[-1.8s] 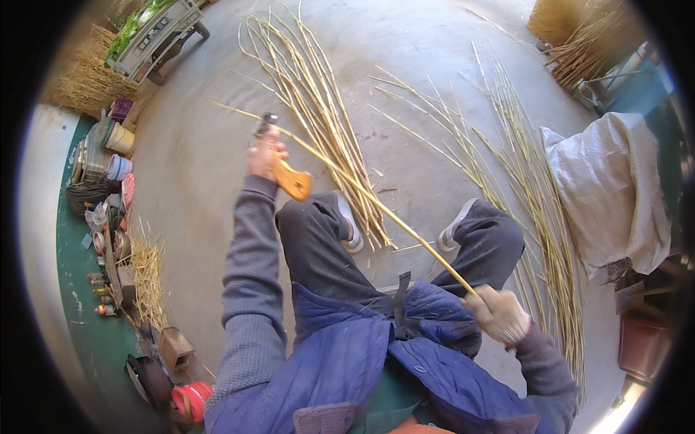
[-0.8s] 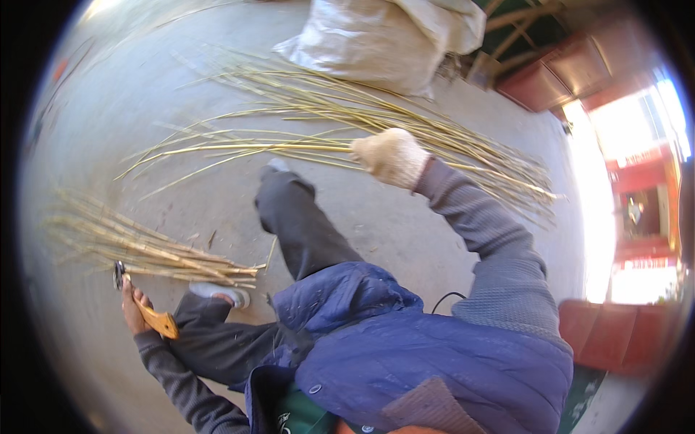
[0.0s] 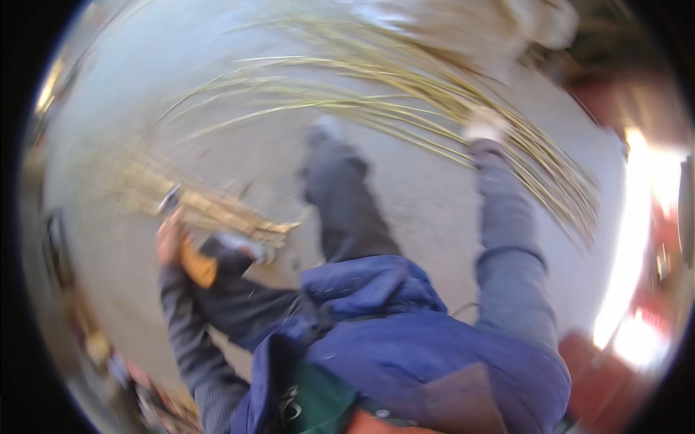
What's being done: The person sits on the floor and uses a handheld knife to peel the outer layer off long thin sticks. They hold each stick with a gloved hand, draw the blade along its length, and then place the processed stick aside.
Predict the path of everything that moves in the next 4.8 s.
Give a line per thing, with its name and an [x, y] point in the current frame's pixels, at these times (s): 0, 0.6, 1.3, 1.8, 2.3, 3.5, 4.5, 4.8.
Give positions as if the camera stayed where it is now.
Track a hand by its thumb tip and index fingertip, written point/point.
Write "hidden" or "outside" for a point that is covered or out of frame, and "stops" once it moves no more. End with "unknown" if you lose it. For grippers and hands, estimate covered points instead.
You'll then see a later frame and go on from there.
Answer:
wooden-handled peeling knife: [185, 244] [195, 246] [148, 277] [144, 269] [150, 271] [150, 275] [157, 257] [171, 260]
long thin stick: hidden hidden hidden hidden hidden hidden [120, 176] [106, 196]
long thin brownish stick: hidden hidden hidden hidden [157, 183] [177, 184] [157, 296] [157, 296]
left hand: [175, 215]/[181, 216] [208, 230]/[203, 219] [135, 259]/[142, 257] [138, 260]/[152, 269] [147, 261]/[151, 260] [141, 260]/[146, 261] [143, 241]/[148, 242] [156, 242]/[160, 242]
right hand: [471, 119]/[473, 119] [189, 204]/[193, 197] [238, 186]/[244, 191] [234, 205]/[239, 200] [228, 214]/[238, 207] [240, 203]/[242, 193] [171, 205]/[183, 201] [146, 228]/[159, 220]

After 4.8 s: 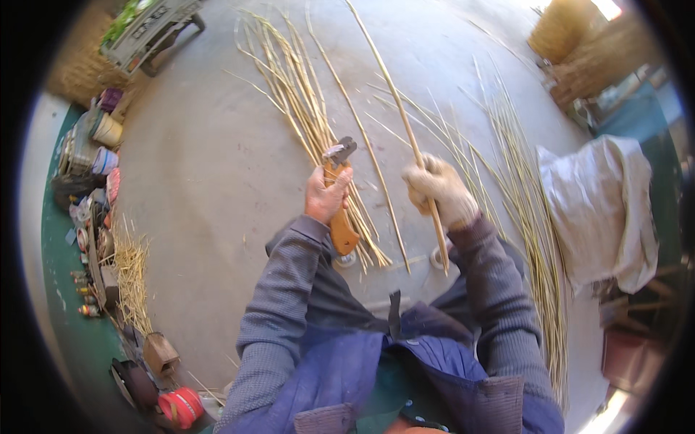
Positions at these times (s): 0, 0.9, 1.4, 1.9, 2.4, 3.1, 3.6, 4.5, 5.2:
wooden-handled peeling knife: [339, 193] [369, 301] [370, 314] [374, 326] [381, 326] [376, 331] [378, 316] [384, 218] [296, 173]
long thin stick: [401, 109] [428, 148] [456, 170] [464, 195] [480, 184] [509, 189] [487, 191] [400, 101] [350, 181]
left hand: [350, 170]/[345, 172] [386, 310]/[373, 296] [389, 327]/[376, 316] [391, 342]/[378, 330] [393, 338]/[377, 323] [387, 343]/[371, 326] [393, 327]/[380, 311] [413, 193]/[401, 191] [286, 131]/[289, 137]
right hand: [406, 171]/[410, 177] [409, 178]/[412, 166] [421, 222]/[419, 212] [429, 242]/[426, 232] [470, 201]/[446, 202] [511, 191]/[484, 205] [495, 195]/[454, 197] [413, 231]/[406, 224] [475, 332]/[471, 326]

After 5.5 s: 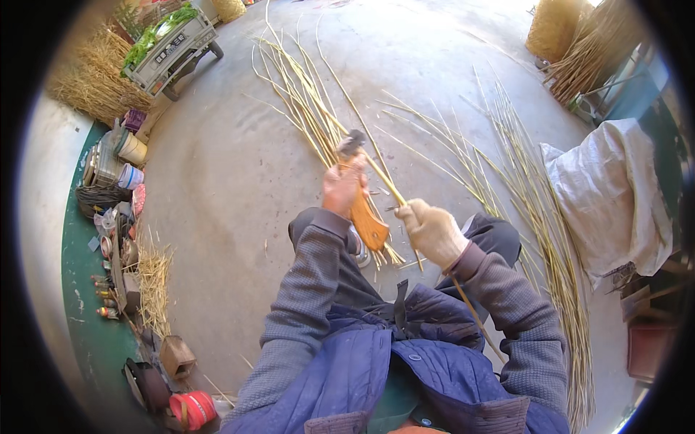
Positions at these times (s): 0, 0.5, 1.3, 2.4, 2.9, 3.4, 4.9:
wooden-handled peeling knife: [356, 193] [326, 184] [300, 172] [195, 164] [272, 171] [322, 177] [353, 180]
long thin stick: [375, 168] [374, 194] [356, 198] [422, 244] [497, 208] [515, 273] hidden
long thin brownish stick: [364, 127] [364, 127] [364, 127] [364, 127] hidden hidden [376, 134]
left hand: [356, 155]/[356, 164] [331, 151]/[330, 158] [307, 141]/[308, 150] [190, 136]/[192, 144] [280, 142]/[277, 150] [340, 153]/[339, 161] [366, 181]/[356, 173]
right hand: [405, 221]/[406, 218] [470, 299]/[468, 295] [478, 331]/[480, 326] [542, 338]/[540, 338] [551, 294]/[551, 294] [533, 308]/[532, 307] [410, 253]/[414, 256]

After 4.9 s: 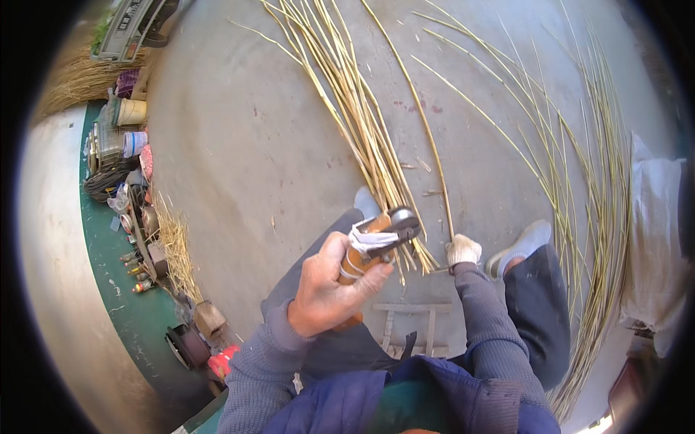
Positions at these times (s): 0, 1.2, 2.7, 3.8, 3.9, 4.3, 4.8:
wooden-handled peeling knife: [361, 258] [307, 253] [351, 401] [355, 402] [348, 407] [343, 405] [376, 391]
long thin brownish stick: [420, 109] [396, 124] [387, 286] [505, 338] [477, 312] outside outside
left hand: [385, 268]/[370, 234] [329, 254]/[314, 221] [368, 419]/[376, 390] [366, 409]/[358, 396] [362, 415]/[355, 400] [371, 420]/[369, 397] [424, 407]/[413, 377]
right hand: [451, 245]/[455, 247] [418, 216]/[427, 219] [354, 396]/[344, 350] unknown

